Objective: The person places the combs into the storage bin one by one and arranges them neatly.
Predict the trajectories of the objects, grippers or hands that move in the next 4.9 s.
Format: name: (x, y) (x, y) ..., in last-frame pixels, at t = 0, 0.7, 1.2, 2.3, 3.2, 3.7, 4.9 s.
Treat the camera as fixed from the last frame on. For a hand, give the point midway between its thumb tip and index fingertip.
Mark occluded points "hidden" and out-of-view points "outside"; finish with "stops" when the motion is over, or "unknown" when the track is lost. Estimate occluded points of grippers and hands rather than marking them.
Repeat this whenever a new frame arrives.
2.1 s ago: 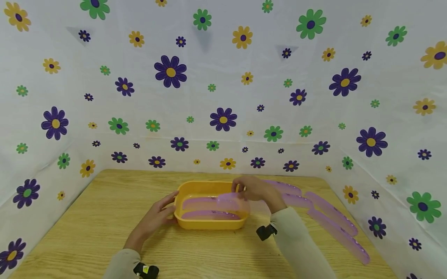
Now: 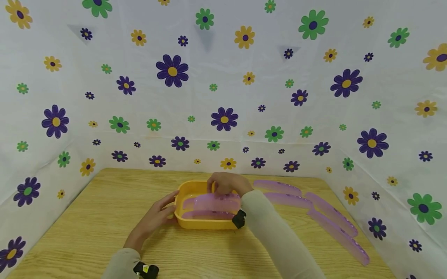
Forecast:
translucent purple comb: (219, 201) (213, 200) (210, 203) (209, 209) (210, 212) stops
right hand: (215, 193) (209, 191) (206, 195) (205, 202) (205, 205) (206, 205) (227, 197)

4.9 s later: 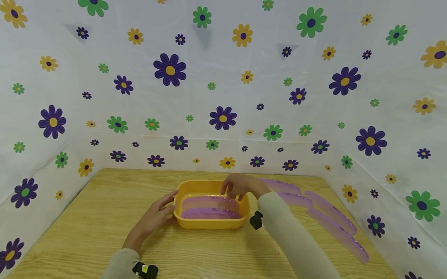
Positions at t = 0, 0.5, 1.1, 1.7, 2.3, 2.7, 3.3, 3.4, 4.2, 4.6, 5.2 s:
right hand: (226, 196) (239, 193) (253, 194) (271, 195) (281, 197) (287, 196) (288, 193) (289, 194) (282, 196) (281, 194) (280, 190)

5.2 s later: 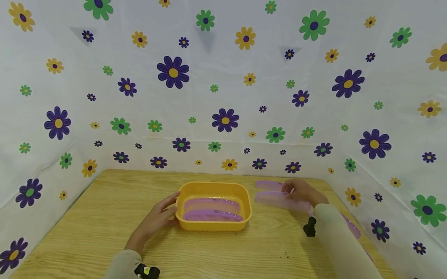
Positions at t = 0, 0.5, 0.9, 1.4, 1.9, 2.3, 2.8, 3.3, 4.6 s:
translucent purple comb: (284, 201) (284, 196) (283, 189) (274, 184) (262, 184) (253, 186) (243, 188) (234, 191) (220, 196)
right hand: (283, 193) (282, 186) (280, 180) (272, 177) (260, 178) (252, 179) (243, 181) (236, 184) (223, 187)

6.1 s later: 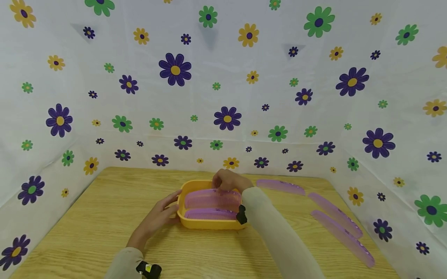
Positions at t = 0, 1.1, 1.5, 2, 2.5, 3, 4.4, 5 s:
right hand: (217, 188) (220, 193) (219, 194) (219, 196) (223, 191) (235, 186) (275, 182) (283, 184)

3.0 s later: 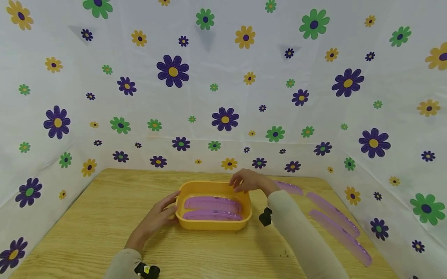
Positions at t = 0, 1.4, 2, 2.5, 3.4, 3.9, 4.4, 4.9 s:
translucent purple comb: (286, 188) (286, 188) (277, 185) (276, 186) (276, 190) (275, 193) stops
right hand: (233, 187) (273, 183) (281, 184) (282, 186) (279, 191) stops

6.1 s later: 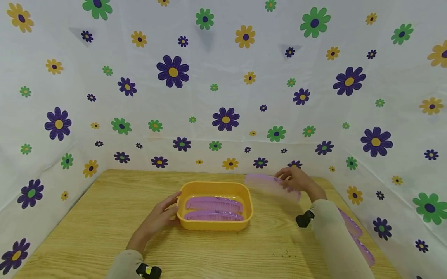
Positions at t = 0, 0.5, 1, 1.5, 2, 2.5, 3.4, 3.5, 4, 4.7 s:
translucent purple comb: (273, 185) (270, 182) (263, 181) (255, 181) (247, 182) (239, 184) (227, 194) (225, 195) (218, 200) (215, 206)
right hand: (276, 179) (273, 176) (267, 176) (260, 176) (252, 177) (245, 179) (232, 187) (232, 187) (225, 192) (221, 197)

